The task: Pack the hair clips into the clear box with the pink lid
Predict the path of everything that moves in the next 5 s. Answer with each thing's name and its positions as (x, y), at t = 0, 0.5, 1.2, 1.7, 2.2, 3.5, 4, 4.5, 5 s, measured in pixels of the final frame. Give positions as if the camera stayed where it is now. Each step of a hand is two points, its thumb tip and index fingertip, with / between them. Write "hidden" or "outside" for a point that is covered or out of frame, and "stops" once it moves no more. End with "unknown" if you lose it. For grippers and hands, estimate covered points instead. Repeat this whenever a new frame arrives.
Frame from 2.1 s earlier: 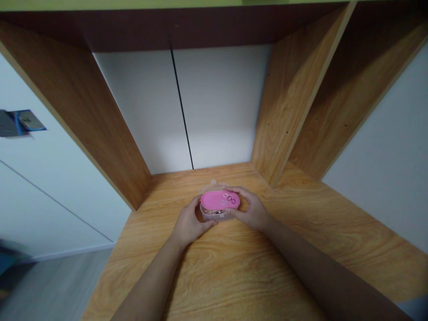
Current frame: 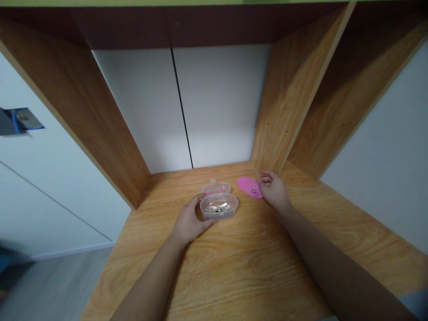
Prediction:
clear plastic box: (219, 205) (218, 204) (219, 204) (220, 204) (219, 205) (221, 198) stops
pink oval lid: (250, 187) (246, 186) (245, 184) (256, 186) stops
small looped hair clips: (254, 192) (251, 193) (246, 195) (246, 195) (246, 195) hidden hidden hidden hidden
black hair clips: hidden hidden hidden hidden hidden (227, 199) (223, 204) (220, 210) (220, 210)
left hand: (214, 221)/(208, 195) (214, 221)/(208, 195) (215, 221)/(208, 195) (215, 220)/(208, 195) (215, 221)/(208, 195) (210, 209)/(196, 185) (209, 211)/(206, 192) stops
right hand: (260, 181)/(260, 173) (254, 182)/(254, 171) (256, 182)/(252, 173) (264, 184)/(261, 181) (257, 186)/(252, 178) (236, 193)/(228, 185) (237, 196)/(229, 192) (238, 200)/(232, 200) (241, 203)/(235, 203)

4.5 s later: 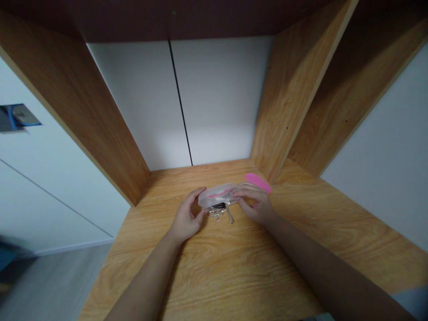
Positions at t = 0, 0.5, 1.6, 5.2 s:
black hair clips: (219, 206) (219, 206) (219, 206) (218, 196)
right hand: (237, 198)/(231, 197) (240, 200)/(234, 200) (236, 199)/(230, 176) (227, 199)/(223, 197)

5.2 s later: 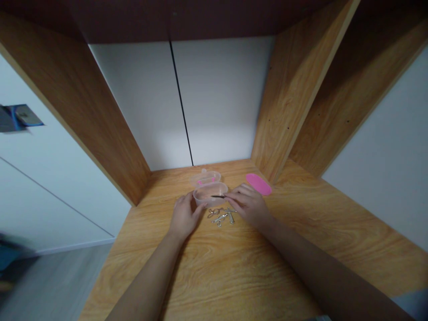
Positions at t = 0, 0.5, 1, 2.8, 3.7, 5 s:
clear plastic box: hidden (219, 199) (219, 199) (213, 194) stops
gold metal hair clips: (231, 216) (231, 216) (231, 216) (230, 225) stops
right hand: (228, 200)/(224, 197) (228, 196)/(229, 195) (228, 198)/(228, 197) (233, 222)/(231, 222) (239, 229)/(231, 226) (230, 234)/(225, 227)

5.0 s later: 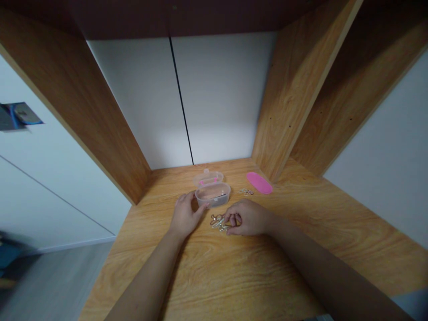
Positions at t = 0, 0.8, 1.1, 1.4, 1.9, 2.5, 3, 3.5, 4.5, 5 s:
gold metal hair clips: (232, 223) (233, 224) (232, 217) (228, 196) (224, 198) (225, 201) (215, 203) (211, 201) stops
left hand: (207, 203)/(203, 192) (207, 203)/(202, 192) (207, 204)/(203, 193) (210, 206)/(205, 195) (215, 211)/(209, 199) (215, 212)/(208, 198) (214, 211)/(208, 199) (210, 207)/(205, 196) stops
right hand: (231, 233)/(226, 226) (228, 234)/(225, 233) (224, 222)/(220, 221) (230, 199)/(226, 198) (226, 197)/(224, 196) (226, 199)/(226, 196) (228, 194)/(224, 195) (224, 212)/(220, 212) (225, 219)/(219, 219) (224, 226)/(219, 228)

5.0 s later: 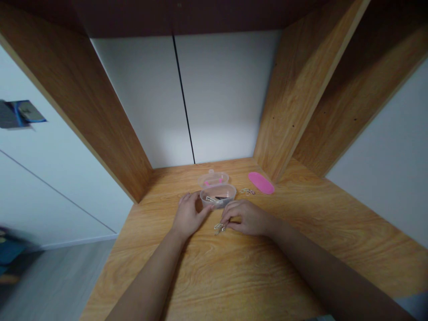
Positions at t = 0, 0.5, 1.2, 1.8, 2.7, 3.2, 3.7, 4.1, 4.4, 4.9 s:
ornate gold hair clips: (220, 226) (220, 223) (220, 223) (220, 223) (221, 215) (225, 192) (226, 196) (225, 202) stops
right hand: (226, 225)/(221, 227) (226, 222)/(220, 221) (230, 224)/(224, 223) (229, 221)/(227, 223) (230, 213)/(229, 214) (235, 194)/(231, 192) (234, 196)/(230, 194) (237, 190)/(232, 191) (253, 179)/(248, 177) (259, 186)/(258, 178)

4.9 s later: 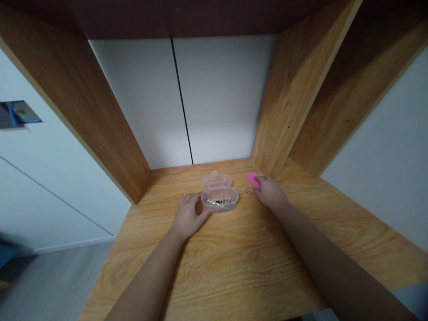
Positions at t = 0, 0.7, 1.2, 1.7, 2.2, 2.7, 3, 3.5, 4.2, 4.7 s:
pink oval lid: (255, 182) (231, 183) (218, 196) (217, 196) (220, 195) stops
left hand: (213, 209)/(207, 197) (213, 209)/(208, 197) (212, 209)/(207, 197) (213, 210)/(208, 188) (217, 208)/(216, 191) stops
right hand: (257, 186)/(255, 178) (237, 193)/(231, 179) (230, 204)/(217, 201) (228, 209)/(215, 201) (228, 207)/(215, 201) (230, 207)/(215, 201) (247, 183)/(237, 176) (247, 188)/(246, 189) (254, 185)/(252, 187) (245, 188)/(245, 188)

